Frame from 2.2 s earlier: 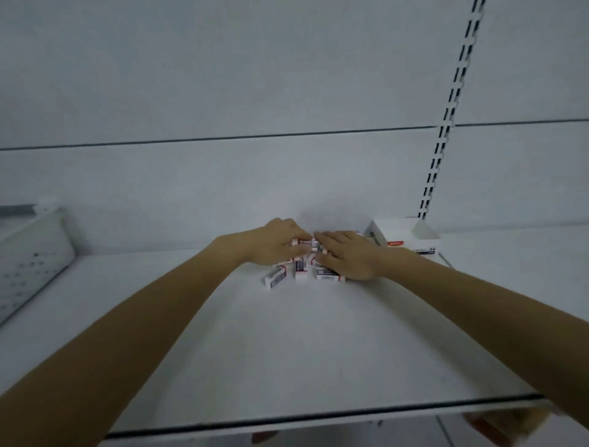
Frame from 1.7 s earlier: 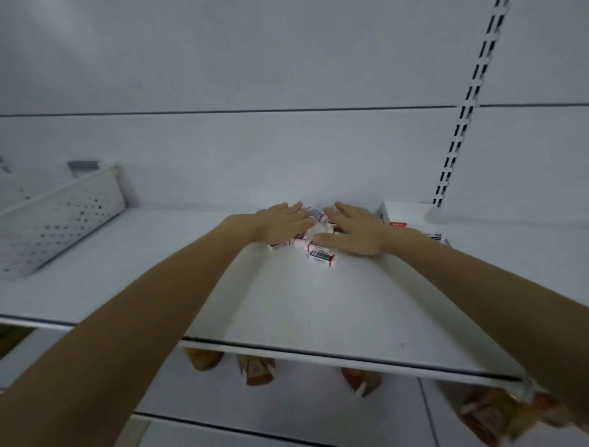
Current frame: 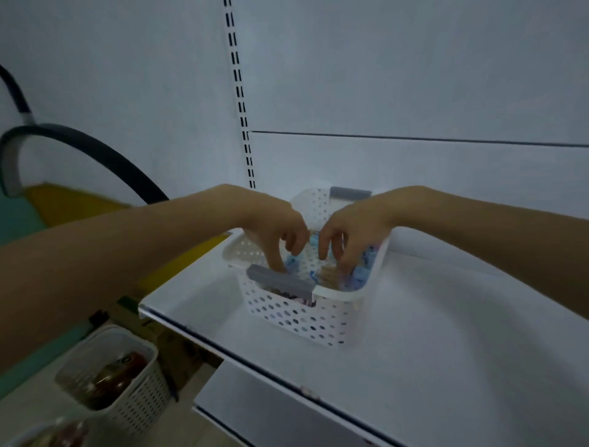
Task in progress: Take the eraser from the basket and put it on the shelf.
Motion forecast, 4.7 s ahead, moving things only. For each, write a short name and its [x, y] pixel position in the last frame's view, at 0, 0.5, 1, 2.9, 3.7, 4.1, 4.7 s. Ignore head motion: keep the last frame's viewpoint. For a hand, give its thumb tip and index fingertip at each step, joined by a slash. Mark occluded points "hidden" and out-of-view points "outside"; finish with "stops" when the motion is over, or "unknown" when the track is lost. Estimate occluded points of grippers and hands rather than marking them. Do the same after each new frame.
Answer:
small bunch of white sleeved erasers: hidden hidden [311, 259] [327, 220] [406, 161] outside outside
white sleeved eraser: hidden [307, 294] [307, 294] hidden [473, 197] outside outside
left hand: [288, 276]/[295, 256] [302, 269]/[310, 252] [308, 262]/[314, 240] [321, 225]/[330, 215] [397, 169]/[409, 156] outside outside
right hand: [328, 274]/[318, 261] [328, 279]/[331, 264] [321, 266]/[330, 252] unknown

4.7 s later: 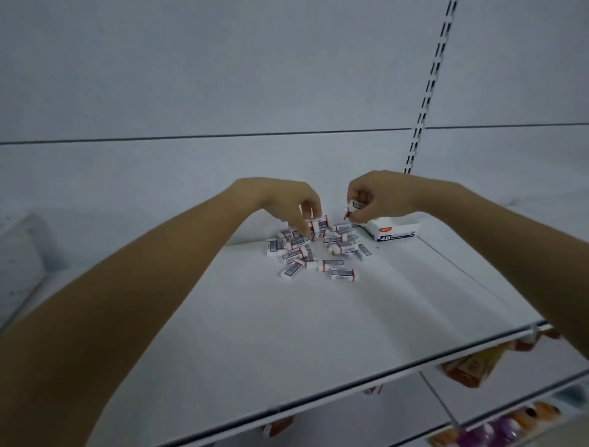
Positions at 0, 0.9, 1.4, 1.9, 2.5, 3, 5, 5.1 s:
small bunch of white sleeved erasers: [318, 224] [342, 245] hidden hidden hidden hidden hidden hidden
white sleeved eraser: [354, 208] [354, 235] hidden hidden hidden hidden hidden hidden
pile of white sleeved erasers: [318, 249] [318, 249] [319, 251] [301, 252] [301, 252] hidden hidden hidden
left hand: [311, 233]/[316, 219] [337, 249]/[332, 244] [334, 253]/[327, 230] [312, 233]/[303, 212] [45, 166]/[47, 173] outside outside outside
right hand: [348, 219]/[355, 209] [354, 245]/[340, 243] [355, 270]/[337, 239] [359, 259]/[335, 223] [100, 246]/[95, 251] outside outside outside

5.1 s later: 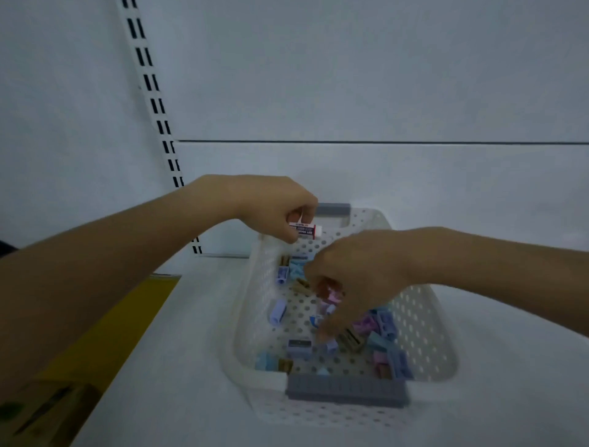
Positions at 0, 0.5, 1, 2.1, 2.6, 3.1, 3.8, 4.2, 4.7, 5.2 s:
white sleeved eraser: [306, 230] [300, 224] [298, 234] [300, 230] [300, 231] [302, 233] [303, 213] [411, 195] outside hidden
left hand: [301, 237]/[306, 224] [295, 232]/[301, 219] [295, 241]/[301, 229] [301, 239]/[303, 224] [302, 241]/[303, 225] [302, 242]/[304, 226] [297, 221]/[306, 208] [403, 204]/[407, 177] outside outside
right hand: [312, 340]/[327, 304] [372, 344]/[324, 277] [379, 351]/[322, 274] unknown

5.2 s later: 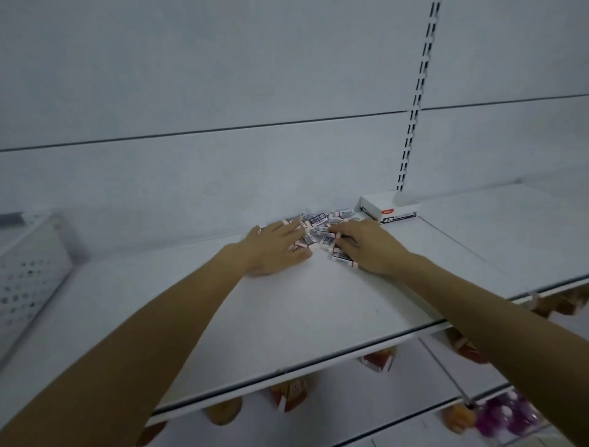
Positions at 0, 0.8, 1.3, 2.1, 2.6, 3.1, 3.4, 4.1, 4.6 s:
left hand: [309, 250]/[307, 225] outside outside/[16, 268] outside/[19, 265] outside outside outside outside outside
right hand: [337, 237]/[327, 229] outside outside outside outside outside outside outside outside

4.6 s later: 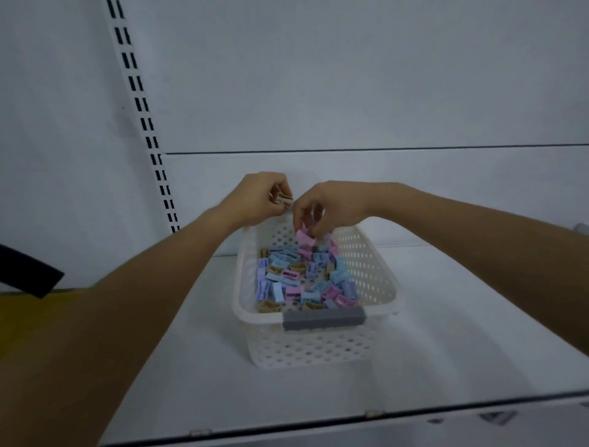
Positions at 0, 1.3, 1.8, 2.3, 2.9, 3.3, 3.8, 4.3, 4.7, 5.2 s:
tan and blue pencil sharpeners: [283, 197] outside outside outside outside outside outside outside hidden hidden
pink and purple pencil sharpeners: [306, 236] outside outside outside outside outside outside outside hidden hidden
left hand: [285, 206]/[287, 198] outside outside outside outside outside outside outside [482, 163]/[465, 161] [328, 177]/[322, 176]
right hand: [309, 235]/[297, 231] outside outside outside outside outside outside outside [488, 236]/[456, 232] [325, 234]/[308, 237]

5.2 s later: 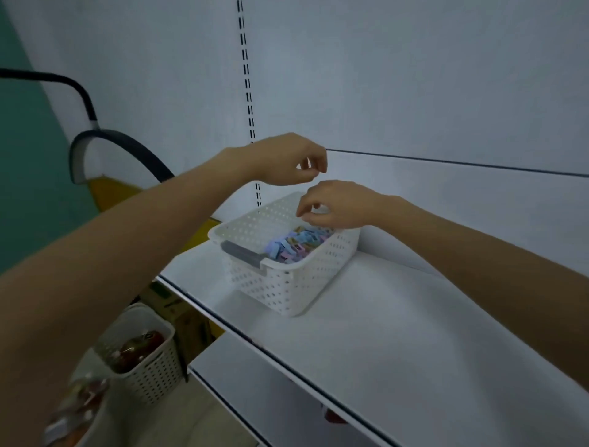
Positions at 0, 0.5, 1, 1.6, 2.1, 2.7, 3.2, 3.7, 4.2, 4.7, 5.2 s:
blue and pink pencil sharpeners: hidden hidden hidden hidden [295, 223] [290, 200] [310, 199] [470, 260] outside hidden hidden
pink and grey-blue pencil sharpeners: hidden hidden hidden hidden [325, 246] [323, 235] [345, 206] [560, 339] hidden hidden hidden
left hand: [315, 169]/[321, 169] [309, 224]/[313, 225] [302, 253]/[316, 247] [299, 250]/[314, 249] [293, 228]/[304, 221] [296, 203]/[302, 198] [319, 201]/[327, 196] [491, 268]/[510, 262] outside unknown
right hand: [303, 215]/[297, 215] [331, 218]/[333, 218] [331, 235]/[330, 231] [333, 240]/[330, 233] [328, 253]/[324, 241] [329, 233]/[321, 228] [348, 209]/[339, 202] [579, 343]/[558, 328] unknown

